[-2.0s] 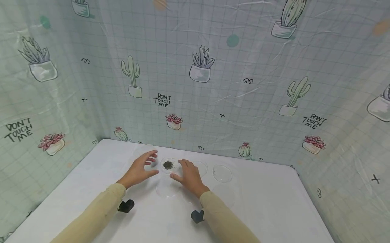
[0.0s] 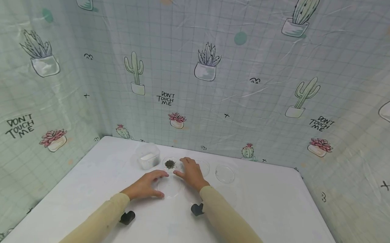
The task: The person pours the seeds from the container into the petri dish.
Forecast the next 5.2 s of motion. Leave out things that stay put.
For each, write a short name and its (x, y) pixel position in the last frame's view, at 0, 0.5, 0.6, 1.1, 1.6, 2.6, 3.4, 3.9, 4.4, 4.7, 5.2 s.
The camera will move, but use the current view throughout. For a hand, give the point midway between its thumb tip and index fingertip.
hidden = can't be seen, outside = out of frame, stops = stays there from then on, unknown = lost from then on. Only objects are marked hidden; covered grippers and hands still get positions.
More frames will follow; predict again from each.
clear round petri dish lid: (169, 187) (169, 187) (169, 187) (169, 187) (169, 186) (167, 184) (168, 178) (169, 175) (170, 173) (171, 172) (172, 169)
left hand: (165, 187) (165, 191) (166, 191) (166, 191) (165, 191) (164, 188) (166, 181) (167, 179) (168, 178) (169, 176) (171, 173)
right hand: (176, 166) (176, 167) (176, 167) (177, 167) (177, 168) (177, 169) (184, 166) (187, 167) (189, 167) stops

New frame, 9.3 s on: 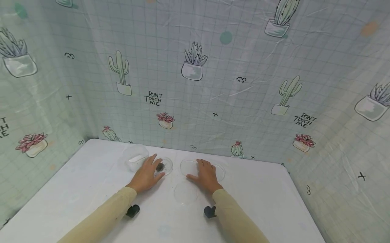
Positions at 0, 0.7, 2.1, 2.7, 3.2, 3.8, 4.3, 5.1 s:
left hand: (161, 167) (158, 163) (141, 156) (138, 158) (134, 157) (130, 157) (130, 158) (132, 154)

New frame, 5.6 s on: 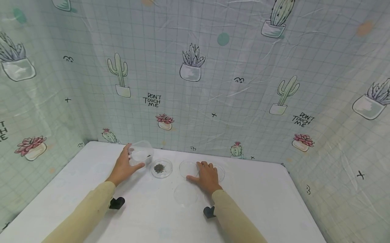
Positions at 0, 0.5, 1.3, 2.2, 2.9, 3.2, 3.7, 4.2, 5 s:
translucent plastic seed container: (141, 154) (145, 153) (151, 153) (158, 154) (162, 155) (164, 155) (167, 156) (170, 157) (174, 158)
left hand: (134, 154) (139, 154) (146, 154) (153, 154) (157, 154) (159, 154) (163, 153) (167, 154) (172, 154)

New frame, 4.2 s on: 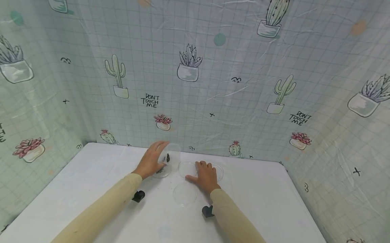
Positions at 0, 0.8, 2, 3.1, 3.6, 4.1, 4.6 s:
translucent plastic seed container: (169, 157) (173, 158) (177, 160) (182, 161) (184, 161) stops
left hand: (166, 154) (170, 154) (175, 156) (179, 157) (180, 157) (181, 157) (183, 158)

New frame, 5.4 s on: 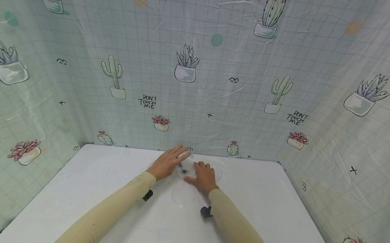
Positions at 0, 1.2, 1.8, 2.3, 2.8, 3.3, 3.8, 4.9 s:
translucent plastic seed container: (184, 163) (184, 162) (182, 161) (180, 159) (178, 159) (175, 158) (170, 158) (156, 161)
left hand: (182, 159) (181, 158) (177, 158) (176, 159) (173, 158) (170, 157) (165, 156) (151, 160)

